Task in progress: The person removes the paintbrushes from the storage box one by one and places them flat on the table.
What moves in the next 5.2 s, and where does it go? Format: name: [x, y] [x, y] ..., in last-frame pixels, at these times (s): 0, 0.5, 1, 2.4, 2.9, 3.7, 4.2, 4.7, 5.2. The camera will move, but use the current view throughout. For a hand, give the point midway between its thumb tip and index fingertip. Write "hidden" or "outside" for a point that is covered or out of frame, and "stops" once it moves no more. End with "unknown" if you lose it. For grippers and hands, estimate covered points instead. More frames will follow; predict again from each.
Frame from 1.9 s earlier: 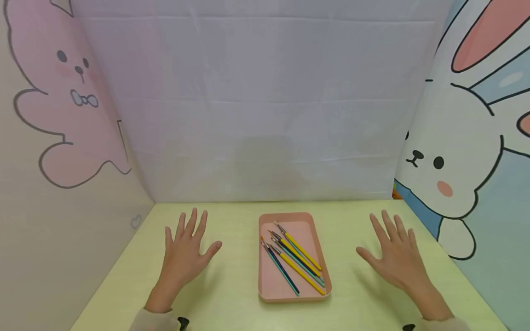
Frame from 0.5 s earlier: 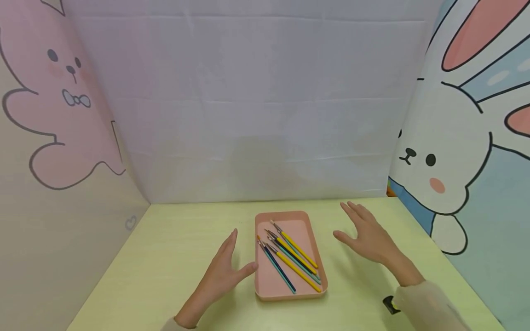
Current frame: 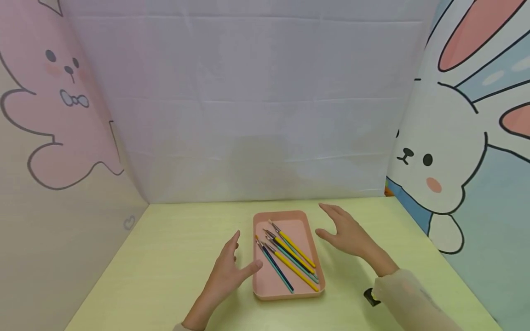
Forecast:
yellow flat paintbrush: [293, 244] [293, 244] [293, 244] [293, 244] [293, 243] [293, 243] [292, 242] [295, 237] [309, 230]
left hand: [249, 245] [256, 252] [261, 257] [267, 269] stops
right hand: [316, 218] [305, 219] [298, 219] [286, 231] [287, 237] [285, 240] [284, 238] [283, 229] [301, 223]

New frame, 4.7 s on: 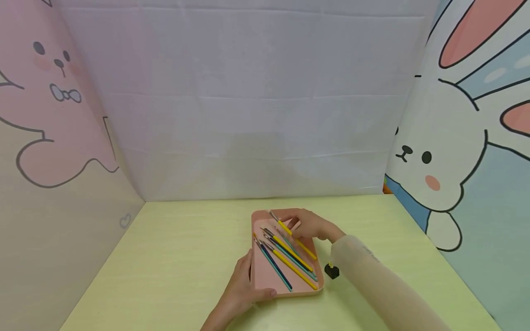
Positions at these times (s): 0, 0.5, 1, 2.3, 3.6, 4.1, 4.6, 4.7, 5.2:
yellow flat paintbrush: [293, 235] [307, 229] [337, 226] [379, 244] stops
right hand: [281, 227] [299, 221] [330, 222] [374, 237] [361, 219] [324, 208] [295, 216] [292, 218] [286, 230]

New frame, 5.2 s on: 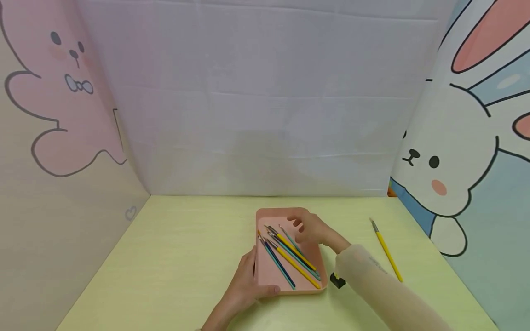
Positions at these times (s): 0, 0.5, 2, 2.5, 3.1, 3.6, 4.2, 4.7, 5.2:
thin teal paintbrush: [295, 245] [295, 245] [300, 239] [324, 230] [365, 236] [376, 242] stops
right hand: [291, 229] [290, 237] [294, 230] [317, 220] [357, 227] [369, 233] [372, 233] [373, 235] [374, 229]

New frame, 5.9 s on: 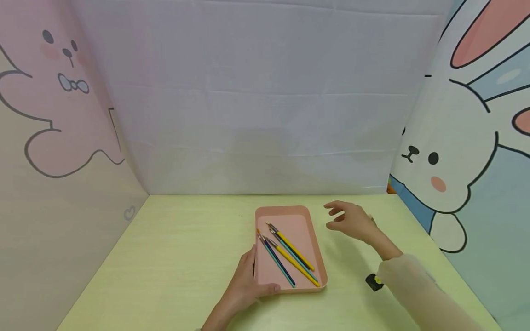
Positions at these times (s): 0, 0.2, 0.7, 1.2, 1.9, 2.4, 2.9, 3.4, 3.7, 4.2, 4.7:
yellow pointed paintbrush: [291, 246] [291, 246] [291, 246] [291, 246] [290, 244] [291, 243] [305, 229] [342, 224] [358, 229] [372, 238] [373, 240]
right hand: [324, 217] [309, 217] [286, 225] [285, 236] [288, 244] [290, 242] [304, 228] [339, 224] [356, 229] [371, 235] [372, 237]

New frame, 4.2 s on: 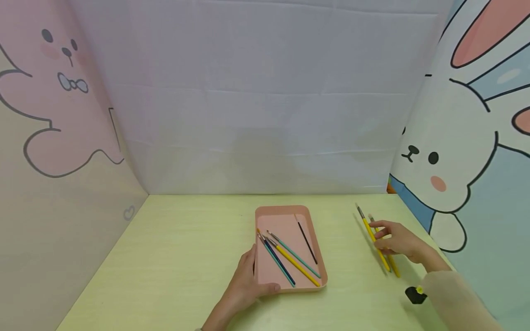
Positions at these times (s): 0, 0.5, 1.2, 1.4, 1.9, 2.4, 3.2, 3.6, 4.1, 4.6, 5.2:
thin black paintbrush: [306, 239] [306, 239] [306, 239] [306, 239] [306, 239] [306, 239] [306, 239] [306, 239] [304, 241] [298, 244] [297, 245]
right hand: [371, 234] [372, 237] [373, 238] [374, 238] [356, 226] [318, 214] [292, 217] [288, 222] [288, 230] [291, 238] [292, 240]

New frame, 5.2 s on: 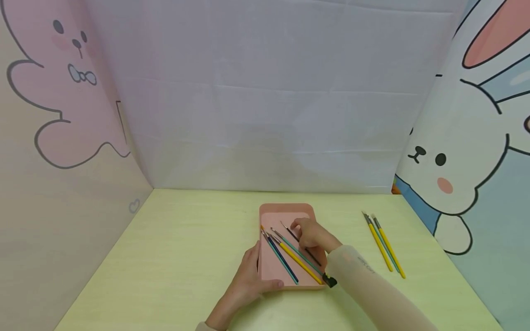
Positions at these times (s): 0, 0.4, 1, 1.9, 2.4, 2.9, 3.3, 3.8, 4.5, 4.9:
thin black paintbrush: [301, 243] [300, 242] [308, 230] [364, 232] [369, 236] stops
right hand: [296, 238] [295, 239] [302, 227] [361, 227] [367, 231] [367, 231] [368, 231] [371, 229] [338, 215] [309, 215]

